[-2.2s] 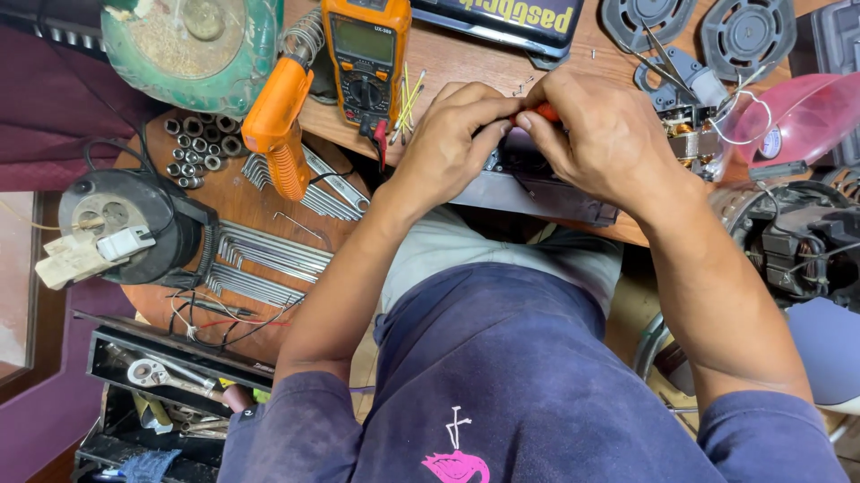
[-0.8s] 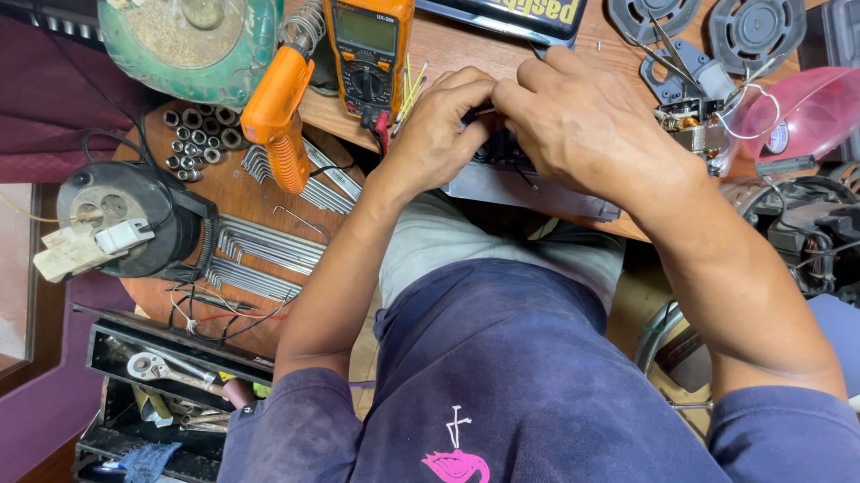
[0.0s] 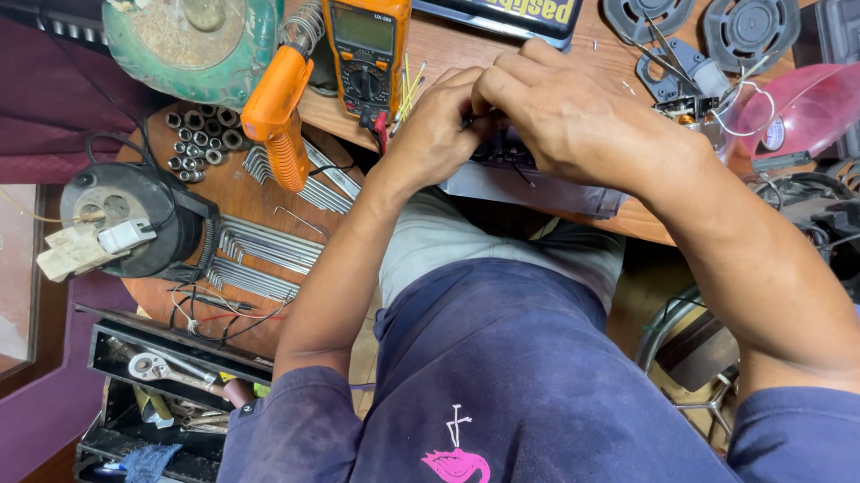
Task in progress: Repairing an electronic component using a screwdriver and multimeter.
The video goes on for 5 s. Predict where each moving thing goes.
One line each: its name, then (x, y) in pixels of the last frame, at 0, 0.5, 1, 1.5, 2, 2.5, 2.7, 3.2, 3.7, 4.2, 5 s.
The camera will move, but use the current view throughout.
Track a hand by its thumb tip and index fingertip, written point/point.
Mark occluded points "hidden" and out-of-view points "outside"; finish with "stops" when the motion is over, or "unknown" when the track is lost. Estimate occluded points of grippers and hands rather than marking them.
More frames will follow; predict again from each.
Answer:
red-handled screwdriver: (481, 115) (483, 114) (486, 112) (513, 86) (519, 88) (512, 96) (514, 98) (516, 98) (517, 97) (519, 97) (554, 40)
metal tweezers: (671, 62) (671, 62) (671, 62) (671, 62) (671, 62) (671, 62) (671, 62) (671, 62) (671, 62) (671, 62) (672, 27)
gray plastic housing with motor: (527, 164) (526, 165) (527, 165) (527, 162) (532, 161) (535, 160) (532, 158) (531, 157) (525, 155) (528, 157) (547, 151)
left hand: (491, 124)/(487, 121) (491, 124)/(500, 110) (484, 128)/(494, 112) (497, 123)/(499, 97) (495, 121)/(505, 93) (493, 124)/(495, 93) (490, 127)/(494, 107) (499, 111)/(498, 91) (502, 137)/(498, 103) (503, 135)/(497, 109) (514, 51)/(525, 37)
right hand: (508, 115)/(500, 115) (513, 112)/(505, 110) (508, 118)/(505, 100) (496, 100)/(532, 80) (515, 94)/(518, 74) (527, 89)/(519, 87) (541, 94)/(521, 95) (546, 104)/(521, 108) (513, 118)/(501, 92) (545, 99)/(512, 81) (670, 38)/(690, 21)

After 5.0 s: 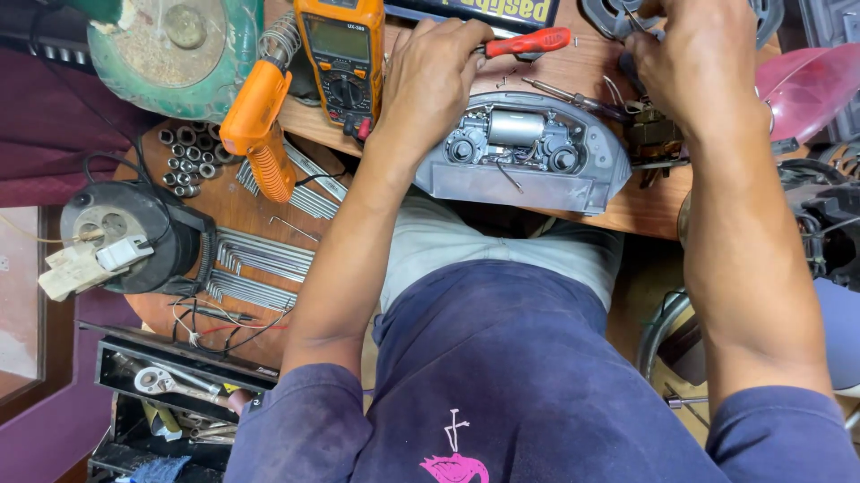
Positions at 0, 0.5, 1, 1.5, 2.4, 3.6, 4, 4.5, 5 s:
red-handled screwdriver: (517, 44) (505, 38) (451, 38) (461, 45) (493, 73) (486, 77) (487, 76) (485, 76) (479, 61)
metal tweezers: (637, 24) (640, 17) (522, 130) (510, 130) (505, 131) (507, 131) (503, 133) (498, 136) (535, 131)
gray plastic housing with motor: (521, 152) (521, 152) (511, 154) (508, 156) stops
left hand: (479, 57)/(489, 43) (456, 61)/(471, 46) (459, 88)/(457, 66) (468, 104)/(462, 74) (462, 123)/(462, 96) (472, 125)/(460, 98) (470, 123)/(459, 97) (470, 125)/(458, 97) (468, 115)/(464, 87)
right hand: (636, 35)/(653, 17) (653, 36)/(670, 13) (530, 133)/(532, 121) (509, 134)/(511, 122) (511, 134)/(509, 127) (512, 132)/(515, 125) (507, 138)/(511, 129) (502, 141)/(512, 137) (528, 128)/(532, 123)

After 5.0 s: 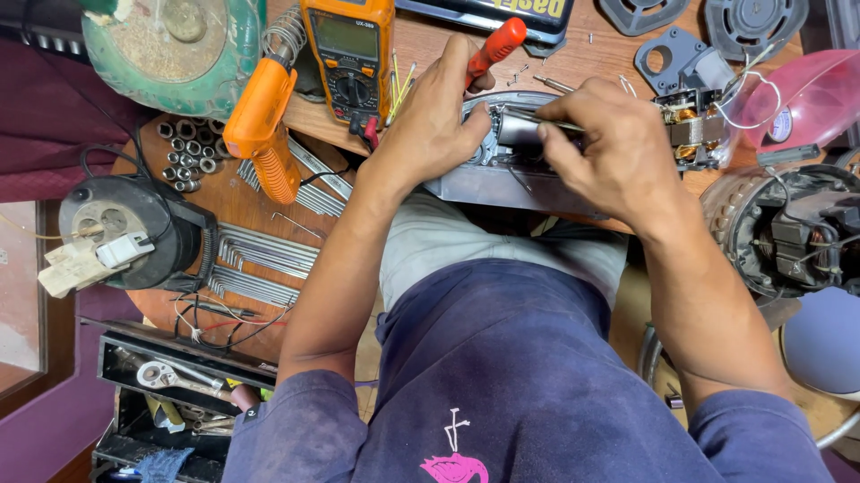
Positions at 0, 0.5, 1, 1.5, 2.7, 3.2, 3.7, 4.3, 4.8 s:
red-handled screwdriver: (494, 48) (509, 24) (507, 25) outside (720, 21) (726, 15) (724, 17) (716, 41) (585, 44)
metal tweezers: (548, 122) (592, 59) (601, 54) (517, 37) (438, 32) stops
left hand: (480, 106)/(477, 76) (495, 82)/(489, 54) (498, 77)/(486, 56) (485, 30)/(473, 53) (597, 6)/(595, 13) (599, 15)/(588, 17) outside/(591, 1) (565, 16)/(579, 5) (486, 63)/(494, 58)
right hand: (544, 122)/(548, 115) (596, 65)/(596, 58) (606, 62)/(606, 52) (530, 43)/(532, 29) (727, 10)/outside (730, 11)/(753, 4) (731, 9)/(756, 3) (724, 57)/(755, 35) (605, 61)/(622, 46)

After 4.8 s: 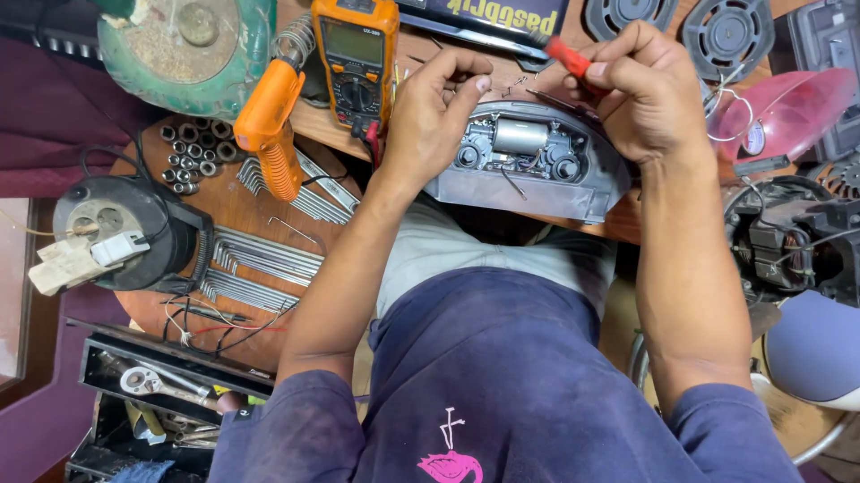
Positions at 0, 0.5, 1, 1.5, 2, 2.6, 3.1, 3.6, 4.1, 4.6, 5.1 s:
red-handled screwdriver: (571, 60) (565, 59) (523, 9) (513, 12) (532, 10) stops
metal tweezers: (427, 48) (427, 48) (427, 48) (427, 48) (450, 47) (546, 52) (565, 64) (569, 67) (562, 79) (559, 85) (558, 87)
left hand: (484, 78)/(491, 74) (466, 91)/(473, 85) (469, 83)/(477, 75) (458, 82)/(462, 72) (467, 81)/(473, 66) (467, 104)/(466, 88) (488, 111)/(490, 96) (490, 109)/(494, 94) (492, 116)/(475, 87) (492, 119)/(475, 91) (493, 121)/(476, 97)
right hand: (590, 79)/(604, 66) (558, 73)/(554, 59) (526, 18)/outside (509, 35)/(517, 4) (472, 55)/(488, 61) (561, 62)/(553, 41) (567, 66)/(581, 54) (561, 74)/(574, 65) (546, 83)/(559, 76) stops

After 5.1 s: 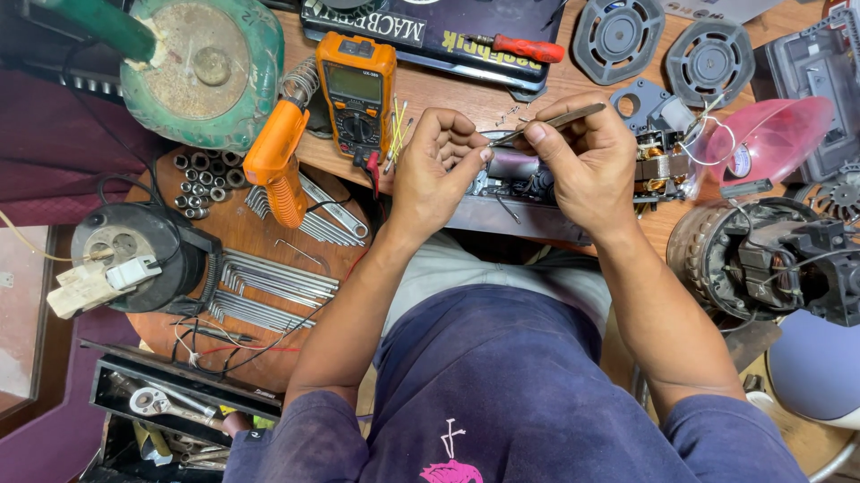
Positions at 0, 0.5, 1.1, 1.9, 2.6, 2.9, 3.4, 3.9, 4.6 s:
metal tweezers: (547, 123) (543, 127) (529, 133) (493, 149) (493, 150) (500, 146) (509, 142) (506, 143) (497, 147)
left hand: (487, 151)/(470, 128) (486, 153)/(472, 131) (470, 149)/(468, 128) (458, 161)/(477, 154) (463, 168)/(479, 157) stops
right hand: (536, 124)/(548, 114) (531, 125)/(541, 117) (521, 132)/(528, 127) (493, 152)/(490, 150) (494, 154)/(492, 150) (498, 151)/(497, 144) (499, 147)/(500, 138) (498, 148)/(499, 140) (496, 151)/(494, 145)

